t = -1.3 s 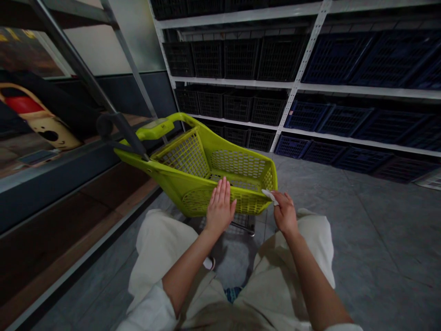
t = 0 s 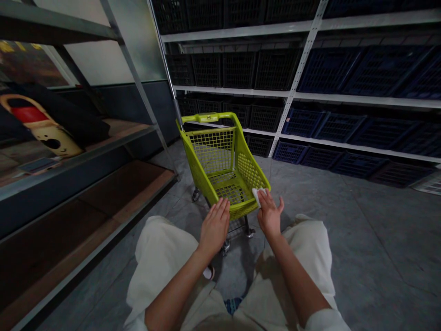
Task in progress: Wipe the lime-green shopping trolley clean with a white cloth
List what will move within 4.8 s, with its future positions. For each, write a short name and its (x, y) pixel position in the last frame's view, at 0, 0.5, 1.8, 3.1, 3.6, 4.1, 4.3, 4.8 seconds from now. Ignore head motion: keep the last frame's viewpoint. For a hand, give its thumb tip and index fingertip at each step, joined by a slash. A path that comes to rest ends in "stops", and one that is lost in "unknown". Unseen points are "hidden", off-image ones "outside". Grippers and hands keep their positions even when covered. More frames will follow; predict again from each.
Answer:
white cloth: (257, 194) (264, 191) (262, 190) (262, 189) (235, 202) stops
left hand: (226, 215)/(230, 199) (224, 224)/(227, 201) (228, 224)/(230, 201) unknown
right hand: (262, 209)/(253, 192) (269, 208)/(260, 190) (267, 203)/(259, 188) (270, 205)/(260, 189) (249, 217)/(235, 200) (245, 216)/(234, 199) (246, 218)/(233, 201) (246, 214)/(235, 198)

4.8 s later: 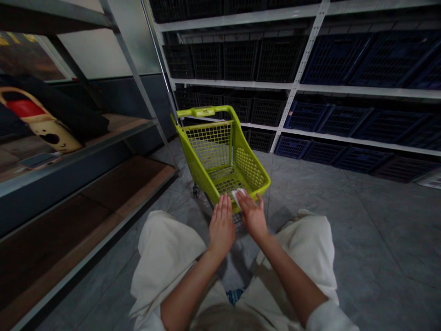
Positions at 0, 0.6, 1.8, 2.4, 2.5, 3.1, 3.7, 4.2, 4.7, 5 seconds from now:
white cloth: (236, 195) (256, 187) (256, 186) (237, 194) (255, 187) (241, 192) (234, 196) (240, 192) (263, 183) (232, 195)
right hand: (248, 209)/(236, 192) (261, 202)/(252, 184) (264, 201)/(254, 185) (251, 208)/(239, 193) (264, 202)/(254, 186) (253, 206)/(241, 190) (246, 212)/(232, 197) (249, 206)/(240, 190) (270, 197)/(262, 181) (241, 211)/(230, 195)

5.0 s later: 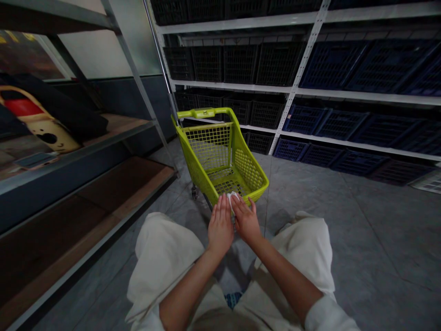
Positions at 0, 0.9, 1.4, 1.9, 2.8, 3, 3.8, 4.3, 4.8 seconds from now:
white cloth: (232, 198) (237, 195) (232, 197) (260, 185) (240, 194) (233, 199) (244, 194) (231, 198) (255, 187)
right hand: (240, 213)/(229, 197) (249, 210)/(238, 194) (242, 212)/(232, 195) (267, 201)/(259, 185) (248, 210)/(240, 193) (243, 213)/(232, 198) (256, 208)/(245, 192) (240, 213)/(230, 197) (260, 203)/(252, 186)

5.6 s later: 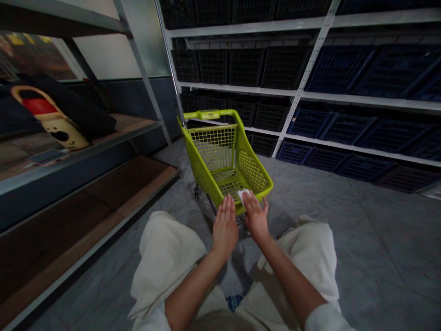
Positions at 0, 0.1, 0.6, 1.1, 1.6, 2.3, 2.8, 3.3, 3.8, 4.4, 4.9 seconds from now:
white cloth: (242, 194) (233, 198) (263, 186) (256, 189) (234, 197) (233, 197) (251, 193) (265, 187) (233, 200) (259, 190) (244, 196)
right hand: (251, 210)/(242, 193) (242, 214)/(232, 197) (267, 202)/(260, 186) (264, 203)/(254, 188) (244, 212)/(233, 197) (240, 212)/(230, 198) (257, 208)/(249, 191) (272, 201)/(264, 186) (241, 214)/(230, 200) (264, 206)/(257, 188) (257, 207)/(246, 194)

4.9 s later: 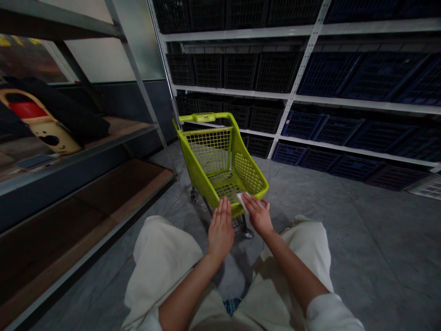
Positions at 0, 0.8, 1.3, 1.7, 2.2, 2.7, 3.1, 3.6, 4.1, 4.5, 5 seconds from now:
white cloth: (240, 198) (238, 199) (236, 199) (253, 192) (229, 199) (260, 189) (230, 200) (242, 196) (260, 188) (230, 200) (255, 191)
right hand: (253, 209)/(242, 195) (251, 214)/(239, 197) (245, 212)/(235, 196) (262, 207)/(251, 190) (239, 214)/(228, 198) (265, 203)/(258, 187) (243, 214)/(230, 199) (249, 211)/(241, 193) (266, 203)/(258, 187) (238, 214)/(227, 199) (260, 206)/(252, 188)

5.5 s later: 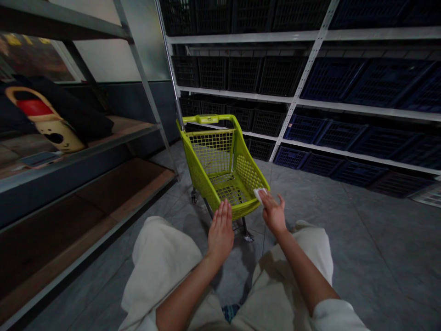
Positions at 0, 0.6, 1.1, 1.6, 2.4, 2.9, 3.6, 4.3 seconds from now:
lime-green shopping trolley: (224, 170) (223, 170) (224, 170) (224, 170) (223, 170) (224, 172) (235, 172) (243, 176)
white cloth: (258, 193) (238, 200) (232, 202) (256, 193) (259, 192) (234, 198) (209, 209) (248, 189)
left hand: (227, 226)/(230, 204) (227, 225)/(230, 202) (228, 225)/(230, 203) (229, 227)/(231, 204) (225, 223)/(228, 201) (201, 209)/(198, 189) (205, 219)/(207, 199) (215, 233)/(219, 208)
right hand: (266, 209)/(256, 192) (250, 215)/(240, 200) (243, 218)/(232, 201) (261, 210)/(253, 193) (270, 203)/(259, 191) (243, 210)/(233, 197) (217, 223)/(207, 209) (258, 202)/(248, 186)

